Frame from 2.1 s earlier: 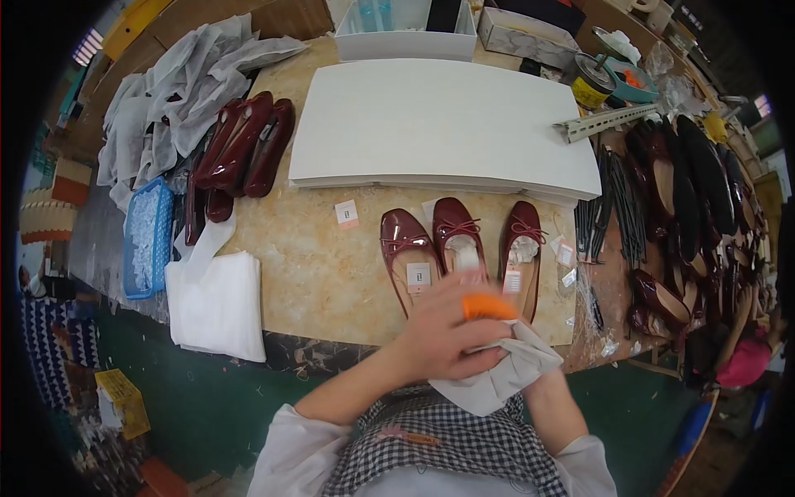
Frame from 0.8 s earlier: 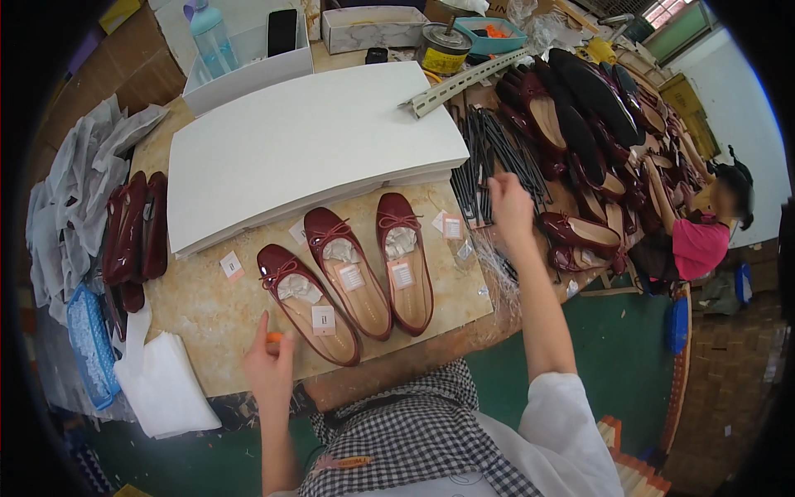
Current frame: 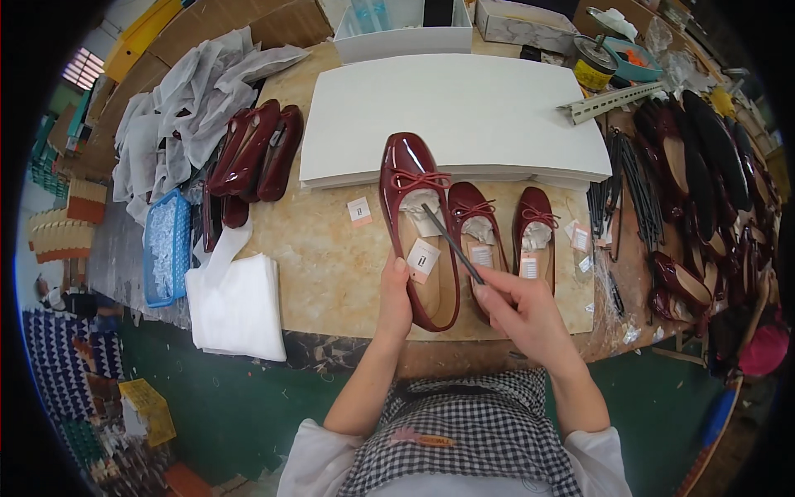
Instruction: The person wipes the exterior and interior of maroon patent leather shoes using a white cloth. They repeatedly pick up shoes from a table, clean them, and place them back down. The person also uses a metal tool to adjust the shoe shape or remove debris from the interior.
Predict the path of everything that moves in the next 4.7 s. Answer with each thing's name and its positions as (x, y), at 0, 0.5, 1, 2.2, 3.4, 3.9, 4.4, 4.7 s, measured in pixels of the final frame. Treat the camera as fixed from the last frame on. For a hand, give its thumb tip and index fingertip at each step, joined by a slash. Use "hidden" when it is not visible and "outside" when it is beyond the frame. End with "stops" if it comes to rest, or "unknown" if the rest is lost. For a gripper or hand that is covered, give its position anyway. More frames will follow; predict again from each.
maroon patent shoe with bow: (419, 231) (413, 242) (345, 263) stops
maroon patent shoe with bow: (477, 242) (477, 242) (483, 250) (440, 264) (382, 279) (382, 279) (382, 279) (402, 263)
maroon patent shoe with bow: (534, 242) (534, 242) (534, 242) (534, 242) (420, 240) (435, 250) (449, 258) (442, 300)
black shoe support stick: (453, 245) (426, 243) hidden (339, 273) (339, 273) (339, 273) (339, 273) (328, 286)
black shoe support stick: hidden hidden hidden hidden (374, 288) (374, 288) (374, 288) (391, 269)
black shoe support stick: hidden hidden hidden hidden (495, 254) (461, 245) (462, 258) (445, 301)
left hand: (388, 256)/(413, 240) (391, 285)/(421, 261) (468, 274)/(452, 245) (407, 279)/(395, 255) (404, 268)/(411, 235) (428, 300)/(433, 253) (465, 301)/(451, 269) (418, 308)/(411, 276)
right hand: (479, 293)/(470, 269) (438, 282)/(443, 252) (626, 229)/(634, 233) (569, 256)/(567, 248) (508, 300)/(504, 267) (477, 280)/(474, 253) (467, 295)/(469, 268) (525, 294)/(514, 275)

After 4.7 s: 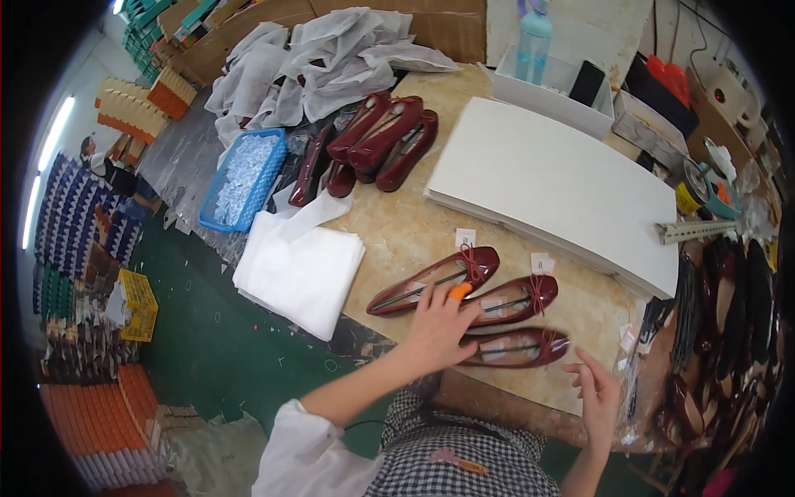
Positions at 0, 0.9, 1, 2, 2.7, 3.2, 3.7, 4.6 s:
maroon patent shoe with bow: (686, 410) (689, 408) (681, 431) (480, 313) (472, 319) (480, 308) stops
maroon patent shoe with bow: hidden (712, 426) (712, 426) (695, 384) (527, 335) (512, 327) stops
white and pink hang tag: hidden hidden hidden hidden (624, 338) (624, 338) (637, 314) (632, 359)
right hand: (575, 369)/(572, 350) (665, 425)/(680, 410) (672, 440)/(682, 431) (694, 398)/(694, 390) (527, 385)/(551, 348) (632, 346)/(635, 346) (700, 375)/(702, 364) (631, 367)/(634, 367)

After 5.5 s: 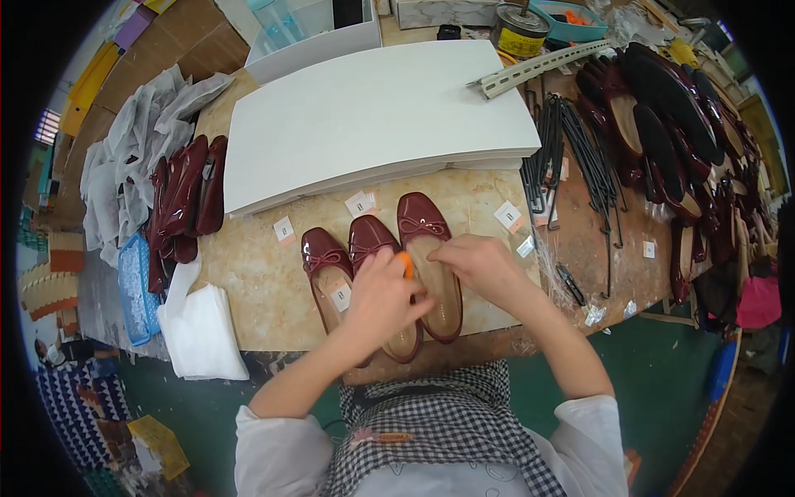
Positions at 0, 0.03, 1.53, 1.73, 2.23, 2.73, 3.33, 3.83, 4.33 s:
maroon patent shoe with bow: (430, 266) (430, 266) (415, 286) (415, 287) (416, 286) (416, 286) (412, 298) stops
left hand: (427, 292)/(419, 280) (424, 301)/(418, 289) (397, 313)/(398, 301) (396, 313)/(398, 301) (397, 313)/(398, 303) (400, 311)/(396, 299) (397, 305)/(391, 300) (398, 317)/(393, 313) (401, 289)/(406, 291)
right hand: (453, 260)/(444, 252) (447, 262)/(437, 255) (424, 285)/(413, 276) (424, 284)/(412, 274) (424, 286)/(412, 277) (423, 291)/(414, 285) (423, 296)/(412, 284) (410, 301)/(406, 287) (430, 306)/(427, 300)

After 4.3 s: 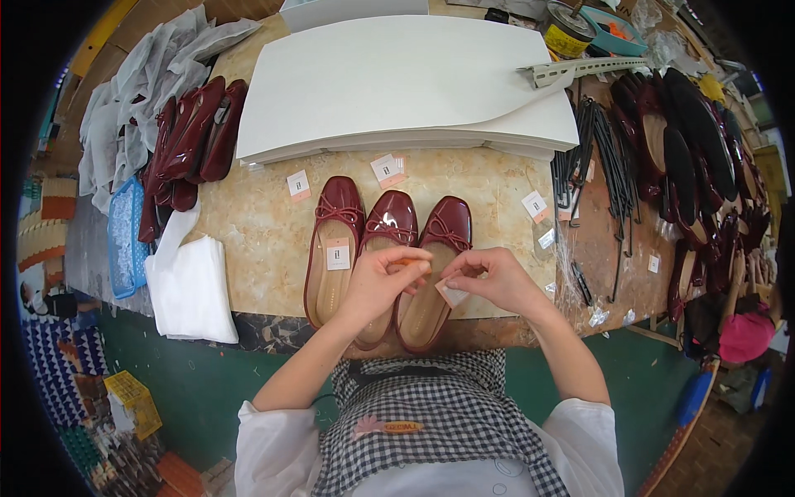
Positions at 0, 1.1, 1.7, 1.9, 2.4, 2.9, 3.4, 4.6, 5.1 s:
maroon patent shoe with bow: (434, 273) (434, 273) (434, 273) (434, 273) (434, 273) (438, 270) (464, 222) (464, 222) (471, 223)
white stuffing paper: hidden hidden hidden hidden hidden (404, 67) (392, 57) (460, 291) (465, 214)
white and pink hang tag: (451, 292) (430, 285) (428, 282) (430, 282) (430, 282) (426, 280) (465, 244) stops
white and pink hang tag: (298, 185) (298, 185) (298, 185) (302, 179) (479, 178) (529, 210) stops
white and pink hang tags: (388, 169) (388, 169) (388, 169) (388, 160) (548, 222) stops
left hand: (421, 262)/(426, 265) (419, 271)/(421, 265) (410, 266)/(411, 251) (315, 192)/(311, 179) (515, 212)/(500, 181) (315, 275)/(303, 255) (376, 56)/(372, 32) (474, 252)/(474, 223) (494, 315)/(482, 278)
right hand: (449, 284)/(445, 277) (440, 274)/(444, 272) (441, 249)/(441, 243) (392, 181)/(384, 161) (577, 231)/(577, 211) (447, 299)/(461, 265) (512, 265)/(517, 235) (483, 294)/(504, 234) (472, 225)/(468, 191)

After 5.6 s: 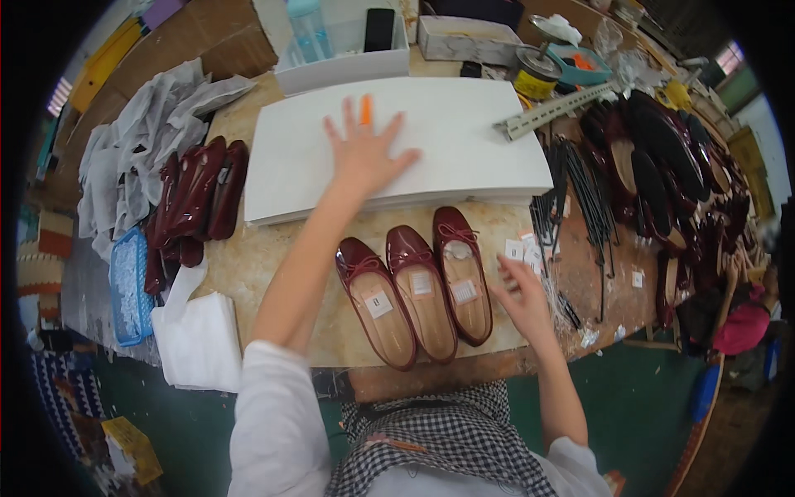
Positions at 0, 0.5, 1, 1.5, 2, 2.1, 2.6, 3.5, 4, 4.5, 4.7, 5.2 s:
maroon patent shoe with bow: (376, 303) (376, 303) (376, 303) (376, 303) (376, 303) (376, 303) (376, 303) (362, 282) (374, 298) (363, 289) (376, 265) (376, 270)
maroon patent shoe with bow: (422, 293) (422, 293) (422, 293) (414, 275) (421, 282) stops
white stuffing paper: (397, 143) (477, 277) (450, 303) (417, 289) (416, 274) stops
white stuffing paper: hidden (394, 143) (394, 143) (394, 143) (394, 143) (383, 140) (472, 305) (366, 286) (356, 276) (357, 252) (373, 232) (374, 240)
black shoe support stick: hidden hidden hidden hidden hidden hidden hidden hidden hidden (588, 272) (480, 301) (400, 271)
left hand: (417, 170)/(409, 131) (484, 309)/(481, 300) (429, 277)/(436, 254) (466, 355)/(446, 325) (463, 266)/(442, 238) (412, 165)/(397, 137) (461, 351)/(463, 341) (434, 354)/(409, 324) (343, 324)/(332, 297) (329, 305)/(377, 295) (343, 288)/(376, 276) (351, 301)/(372, 270)
right hand: (491, 289)/(500, 251) (517, 279)/(489, 266) (458, 302)/(467, 254) (419, 285)/(414, 257) (439, 271)/(445, 241) (452, 287)/(453, 260) (473, 302)/(456, 288) (375, 289)/(366, 263) (592, 258)/(594, 257) (580, 293)/(588, 278) (492, 315)/(489, 289) (427, 305)/(412, 288)

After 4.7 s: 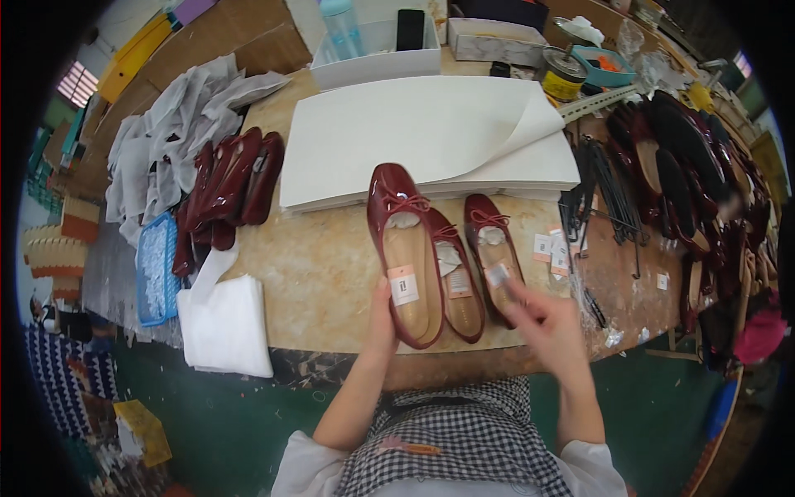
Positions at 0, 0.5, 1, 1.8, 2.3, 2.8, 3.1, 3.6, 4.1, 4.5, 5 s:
maroon patent shoe with bow: (405, 255) (406, 257) (396, 281) (331, 274) (331, 274) (331, 274) (331, 274) (331, 274) (331, 274) (331, 274) (345, 280)
maroon patent shoe with bow: (453, 276) (453, 276) (453, 276) (444, 279) (416, 263) (390, 266) (371, 284) (371, 284) (371, 284) (371, 284) (396, 271)
maroon patent shoe with bow: (494, 257) (494, 257) (494, 257) (494, 257) (494, 257) (494, 257) (496, 264) (431, 261) (427, 273) (446, 270) (421, 305)
white stuffing paper: (491, 235) (491, 235) (491, 235) (491, 235) (491, 235) (491, 235) (493, 238) (433, 234) (425, 238) hidden hidden
white stuffing paper: (447, 257) (447, 257) (447, 257) (444, 262) (417, 246) (395, 267) (377, 260) hidden hidden hidden hidden
black shoe support stick: (509, 288) (433, 254) (407, 286) (325, 283) (325, 283) (325, 283) (325, 283) (325, 283) (325, 283) (325, 283) (334, 299)
black shoe support stick: hidden hidden hidden (582, 236) (440, 257) (392, 279) (367, 290) (367, 290) (367, 290) (367, 290) (400, 267)
black shoe support stick: hidden hidden hidden hidden hidden hidden (603, 209) (461, 268) (446, 259) (459, 267) (427, 300)
white and pink hang tag: (497, 275) (497, 275) (497, 275) (497, 275) (497, 275) (497, 275) (496, 281) (435, 284) (440, 297) hidden hidden
left hand: (372, 276)/(405, 266) (380, 286)/(401, 258) (361, 301)/(394, 294) (411, 298)/(445, 289) (400, 300)/(406, 261) (398, 288)/(382, 257) (481, 285)/(467, 248) (428, 281)/(430, 258) (422, 297)/(436, 271) (453, 291)/(451, 267) (406, 311)/(403, 285)
right hand: (520, 305)/(518, 279) (456, 290)/(442, 274) (449, 303)/(444, 291) (570, 267)/(576, 255) (458, 294)/(455, 270) (587, 220)/(588, 229) (608, 225)/(607, 233) (483, 317)/(475, 286) (458, 295)/(459, 265) (463, 302)/(465, 277) (494, 297)/(482, 280)

